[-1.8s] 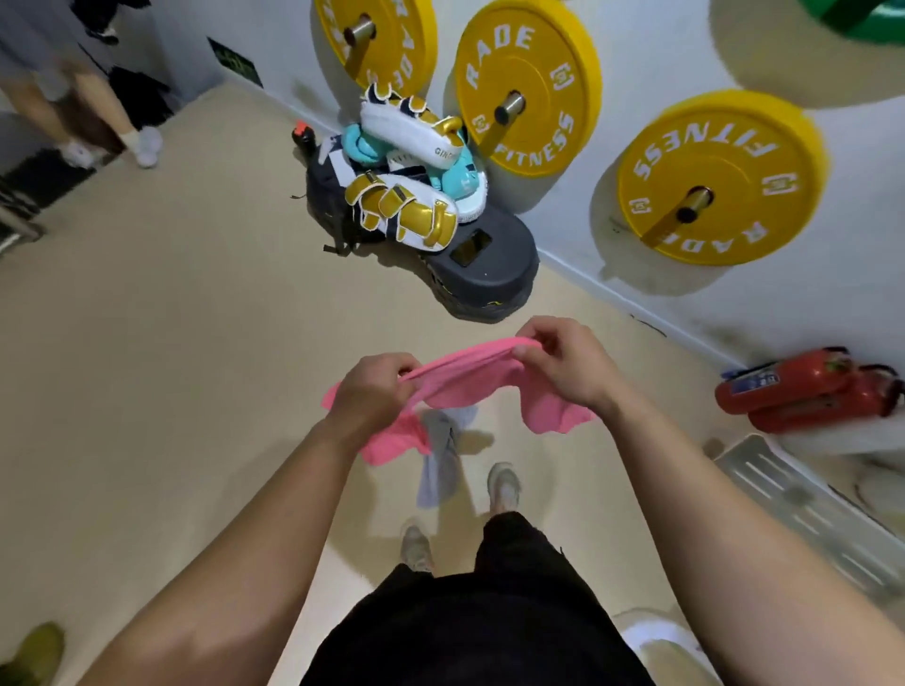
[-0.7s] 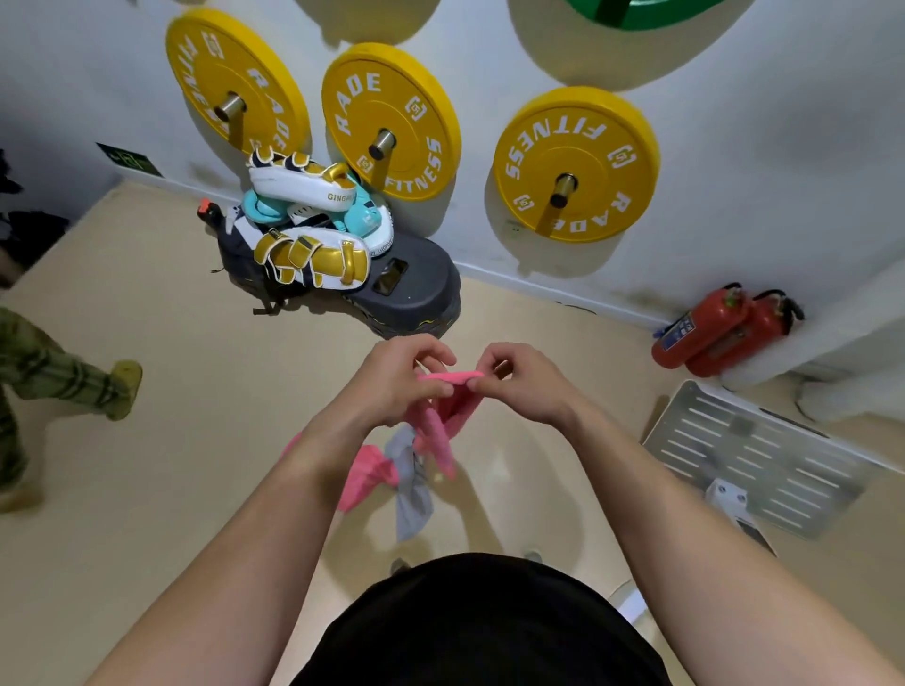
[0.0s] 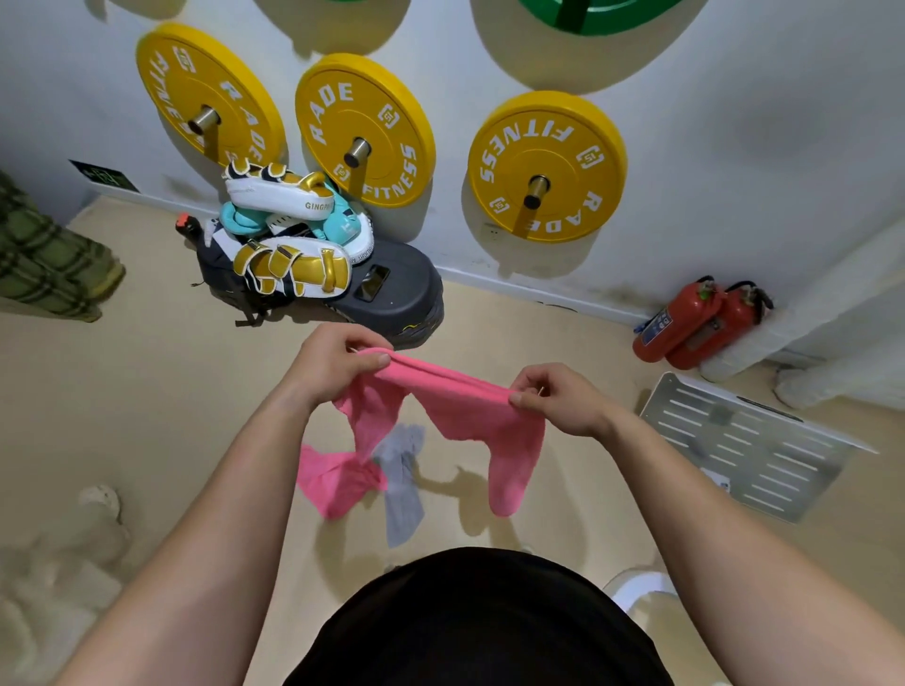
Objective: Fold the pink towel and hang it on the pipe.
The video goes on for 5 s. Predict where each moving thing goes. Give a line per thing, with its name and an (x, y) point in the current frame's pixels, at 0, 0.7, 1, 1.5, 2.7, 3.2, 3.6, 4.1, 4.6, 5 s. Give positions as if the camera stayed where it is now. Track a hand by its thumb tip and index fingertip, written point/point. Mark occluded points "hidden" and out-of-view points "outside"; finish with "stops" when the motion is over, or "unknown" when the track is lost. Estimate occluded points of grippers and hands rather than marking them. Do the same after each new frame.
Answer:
pink towel: (452, 405) (457, 410) (475, 418) (487, 394) (475, 384) (492, 403) (484, 412) (501, 404) (497, 418) (479, 405)
left hand: (388, 361)/(392, 354) (436, 352)/(437, 355) (391, 335)/(389, 342) (457, 369)/(463, 370) (412, 347)/(416, 345) (476, 370)/(478, 356) (463, 358)/(464, 356) (457, 364)/(473, 358) (484, 371)/(495, 368) (479, 360)/(487, 356)
right hand: (512, 398)/(515, 405) (497, 392)/(506, 403) (551, 404)/(551, 412) (516, 382)/(518, 374) (538, 354)/(531, 354) (507, 369)/(492, 349) (519, 376)/(516, 376) (515, 360)/(512, 369) (504, 363)/(501, 362) (496, 360)/(487, 358)

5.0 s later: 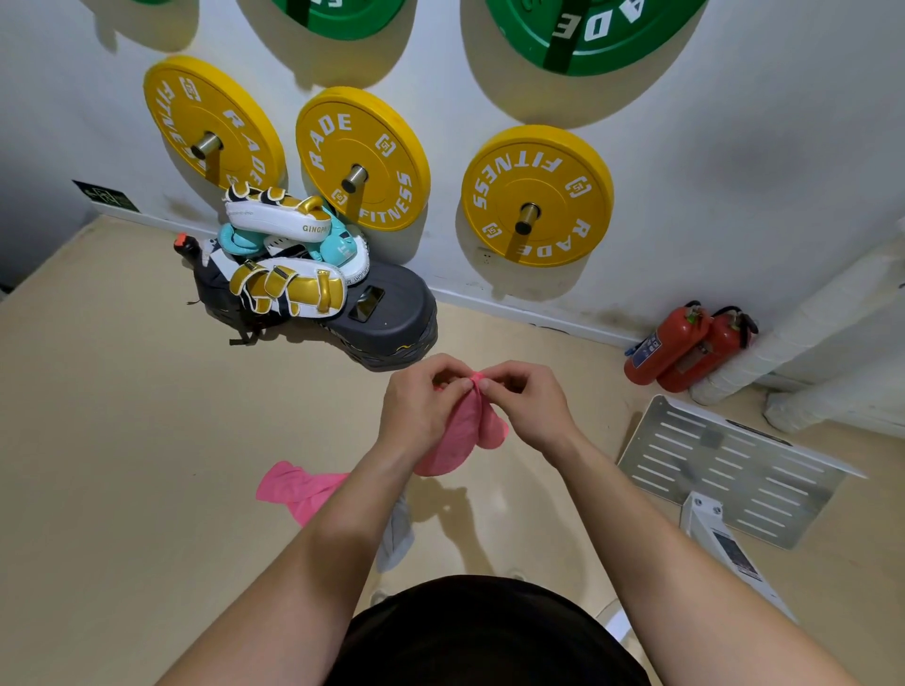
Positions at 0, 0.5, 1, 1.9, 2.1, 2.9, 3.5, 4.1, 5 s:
pink towel: (465, 427) (467, 430) (471, 404) (482, 395) (491, 401) (482, 414) (468, 374) (468, 398) (468, 422)
left hand: (466, 383)/(473, 379) (466, 377)/(466, 375) (456, 373)/(452, 372) (369, 408)/(382, 399) (377, 410)/(392, 409) (384, 389)/(384, 392) (359, 321)/(353, 321) (448, 370)/(440, 380) (449, 417)/(479, 395)
right hand: (482, 383)/(473, 381) (470, 383)/(468, 382) (487, 347)/(475, 351) (565, 330)/(557, 335) (572, 329)/(565, 335) (583, 340)/(578, 349) (580, 314)/(576, 321) (492, 385)/(489, 388) (472, 402)/(480, 399)

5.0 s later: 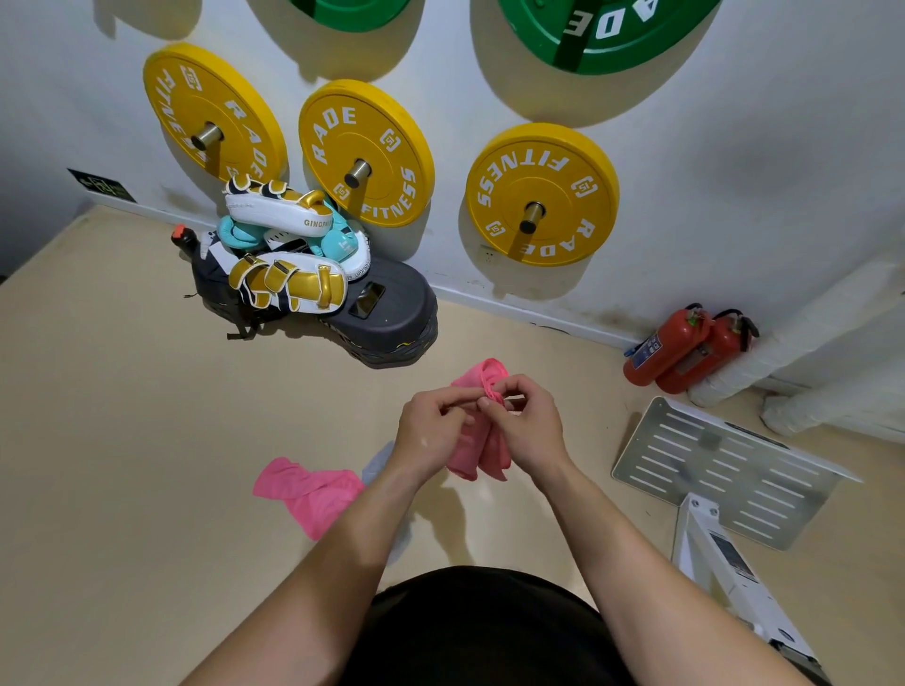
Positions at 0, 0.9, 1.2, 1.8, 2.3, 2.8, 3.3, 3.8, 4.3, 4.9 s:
pink towel: (478, 424) (470, 427) (463, 415) (483, 407) (462, 408) (473, 395) (473, 382) (460, 424) (474, 426) (467, 374)
left hand: (459, 418)/(490, 397) (422, 390)/(429, 384) (412, 368)/(417, 368) (459, 387)/(440, 363) (474, 375)/(465, 368) (469, 410)/(460, 396) (421, 381)/(416, 382) (472, 408)/(468, 397) (428, 391)/(430, 384) (426, 391)/(414, 383)
right hand: (482, 404)/(491, 401) (519, 406)/(514, 404) (509, 387)/(506, 385) (517, 360)/(514, 356) (480, 395)/(478, 383) (472, 344)/(474, 344) (545, 379)/(543, 357) (469, 421)/(468, 401) (470, 418)/(474, 410) (480, 365)/(475, 368)

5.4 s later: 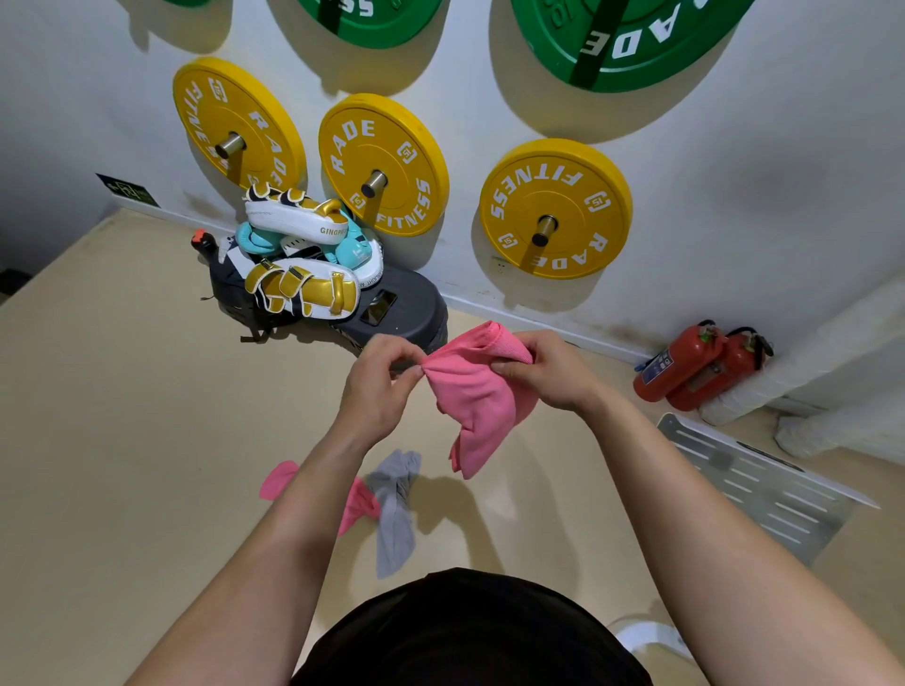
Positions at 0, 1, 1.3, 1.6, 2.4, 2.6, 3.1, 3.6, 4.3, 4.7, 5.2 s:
pink towel: (478, 390) (496, 389) (482, 415) (479, 410) (452, 389) (470, 400) (502, 431) (506, 425) (509, 416) (530, 426) (679, 404)
left hand: (418, 368)/(425, 364) (462, 388)/(450, 332) (475, 364)/(471, 359) (452, 317)/(441, 320) (360, 305)/(349, 312) (360, 326)/(350, 336) (456, 362)/(449, 375) (506, 386)/(499, 398) (501, 403)/(506, 394) (486, 360)/(485, 367) (663, 341)/(635, 349)
right hand: (494, 364)/(489, 365) (498, 370)/(495, 375) (483, 390)/(495, 396) (501, 428)/(516, 432) (541, 423)/(552, 436) (569, 388)/(565, 394) (551, 388)/(555, 408) (517, 394)/(515, 408) (518, 438)/(536, 381) (561, 393)/(558, 388) (742, 359)/(727, 376)

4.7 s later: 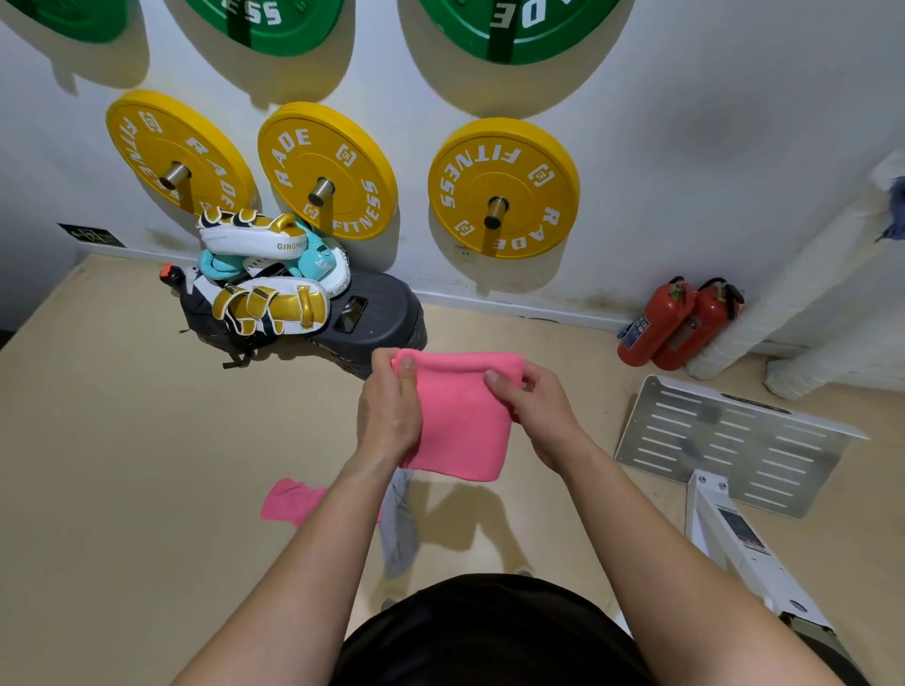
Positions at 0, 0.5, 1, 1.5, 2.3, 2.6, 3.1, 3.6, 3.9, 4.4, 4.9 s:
pink towel: (457, 414) (614, 368) (828, 236) outside outside outside outside outside outside outside outside
left hand: (404, 355)/(406, 363) (583, 309)/(562, 321) (789, 183)/(776, 193) outside outside outside outside outside outside outside outside
right hand: (484, 377)/(481, 372) (661, 315)/(653, 334) (893, 196)/(872, 212) outside outside outside outside outside outside outside outside

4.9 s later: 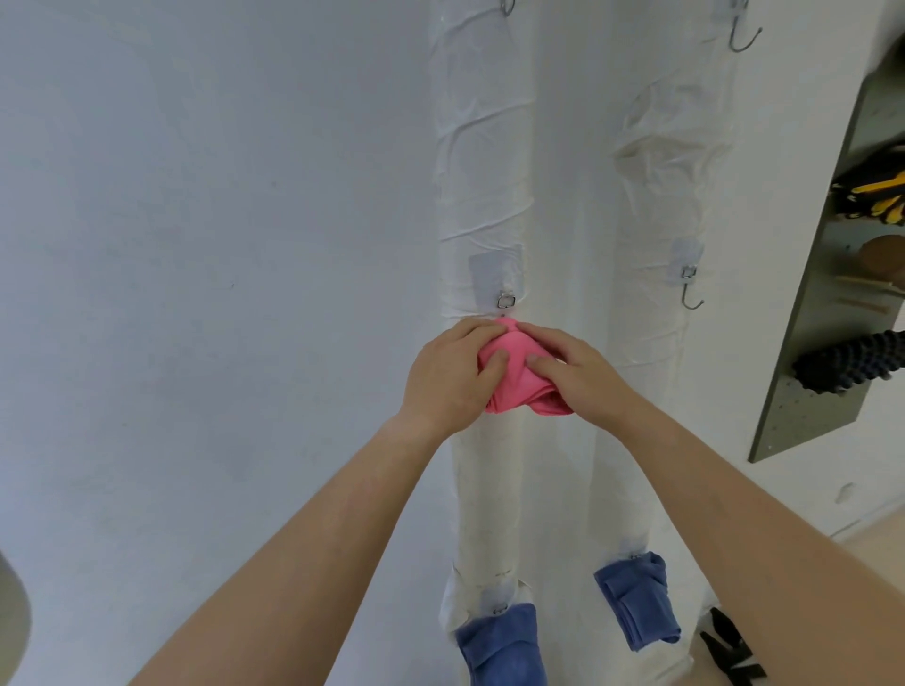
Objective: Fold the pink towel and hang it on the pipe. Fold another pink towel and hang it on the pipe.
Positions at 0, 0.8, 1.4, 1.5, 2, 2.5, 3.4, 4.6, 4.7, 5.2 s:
pink towel: (518, 368) (502, 365) (469, 414) (469, 414) hidden hidden hidden hidden hidden hidden
left hand: (502, 348)/(506, 323) (458, 340)/(443, 316) outside/(85, 607) outside unknown
right hand: (532, 356)/(515, 321) (518, 346)/(501, 319) (136, 684)/(161, 583) outside unknown

